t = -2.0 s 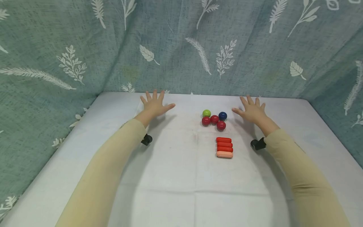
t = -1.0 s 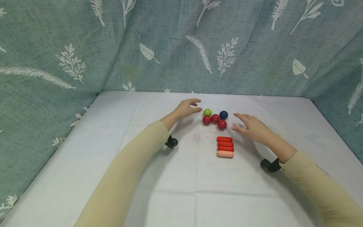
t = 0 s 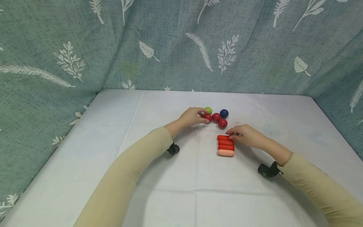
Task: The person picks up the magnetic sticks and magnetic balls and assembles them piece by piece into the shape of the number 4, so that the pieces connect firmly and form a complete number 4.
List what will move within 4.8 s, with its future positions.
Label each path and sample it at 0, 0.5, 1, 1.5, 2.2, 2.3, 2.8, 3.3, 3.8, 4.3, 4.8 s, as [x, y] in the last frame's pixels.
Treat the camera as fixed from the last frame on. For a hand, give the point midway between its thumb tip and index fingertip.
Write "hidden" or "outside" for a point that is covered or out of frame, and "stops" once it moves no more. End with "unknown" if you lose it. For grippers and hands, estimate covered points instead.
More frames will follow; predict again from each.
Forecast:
red magnetic ball: [208, 118] [206, 119] [200, 122] [195, 128] [193, 132] stops
red magnetic stick: [225, 138] [225, 138] [224, 136] [222, 136] [214, 134] [212, 135] [207, 134] stops
left hand: [202, 117] [200, 119] [194, 122] [189, 128] [186, 133] stops
right hand: [222, 137] [222, 137] [220, 136] [217, 136] [209, 135] [207, 135] [202, 135] [200, 135] [200, 135] [203, 130] [218, 122]

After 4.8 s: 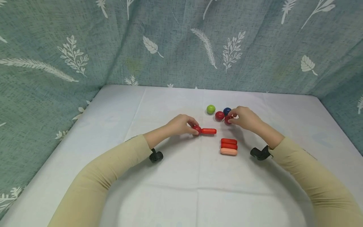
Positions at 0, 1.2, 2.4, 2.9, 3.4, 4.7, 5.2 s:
red magnetic ball: [197, 130] [197, 130] [194, 128] [194, 128] [192, 128] [192, 124] [194, 120]
red magnetic ball: [228, 120] [229, 120] [219, 129] [218, 129] [217, 129] [213, 134] [205, 139]
red magnetic stick: [209, 131] [209, 131] [206, 129] [206, 129] [204, 129] [202, 129] [199, 129]
left hand: [191, 130] [192, 131] [189, 129] [189, 128] [188, 127] [186, 121] [187, 119]
right hand: [222, 120] [222, 120] [211, 130] [211, 130] [209, 130] [208, 133] [201, 138]

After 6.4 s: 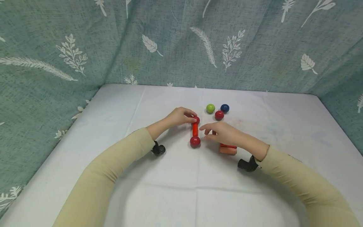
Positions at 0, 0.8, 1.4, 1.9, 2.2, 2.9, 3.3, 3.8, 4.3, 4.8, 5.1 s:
red magnetic stick: hidden [228, 140] [228, 140] [228, 140] [227, 139] [216, 140] [211, 143] [208, 142] stops
left hand: [190, 118] [189, 117] [188, 136] [188, 140] stops
right hand: [197, 135] [220, 139] [221, 140] [221, 140] [221, 140] [209, 141] [204, 143] [200, 143] [200, 142] [207, 128] [217, 118]

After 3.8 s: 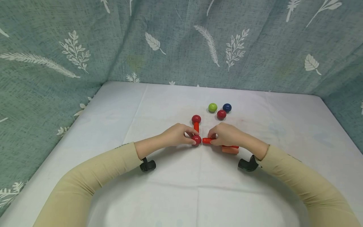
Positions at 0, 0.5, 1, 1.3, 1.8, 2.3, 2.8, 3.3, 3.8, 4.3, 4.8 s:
red magnetic ball: [221, 114] [221, 114] [221, 114] [221, 114] [221, 114] [221, 116] [220, 124] [219, 137] [218, 140] stops
right hand: [203, 142] [202, 142] [210, 127] [219, 117] [215, 114] [214, 116] [212, 125] [212, 138] [210, 140] [209, 141] [214, 142]

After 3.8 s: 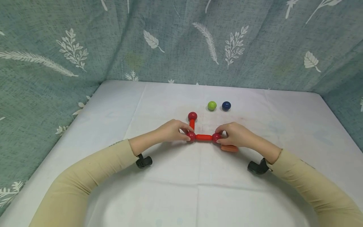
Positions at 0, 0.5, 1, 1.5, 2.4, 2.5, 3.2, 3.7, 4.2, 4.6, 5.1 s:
red magnetic stick: [230, 143] [230, 143] [230, 143] [228, 142] [231, 137] [230, 135] [227, 128] [234, 136] stops
right hand: [209, 139] [208, 139] [213, 141] [214, 142] [216, 134] [216, 131] [216, 124] [212, 138] [210, 141] stops

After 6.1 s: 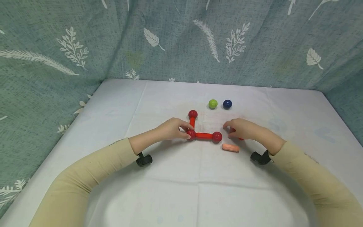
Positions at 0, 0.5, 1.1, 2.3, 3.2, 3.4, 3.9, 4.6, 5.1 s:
red magnetic stick: [237, 135] [237, 135] [223, 125] [217, 125] stops
green magnetic ball: [213, 103] [213, 103] [213, 103] [213, 103] [213, 103] [213, 103] [213, 103] [213, 103] [218, 113]
left hand: [185, 134] [185, 134] [185, 134] [185, 135] [209, 135] stops
right hand: [219, 133] [223, 135] [215, 122] [210, 124] [211, 124] [210, 124] [212, 111] [206, 104] [210, 111]

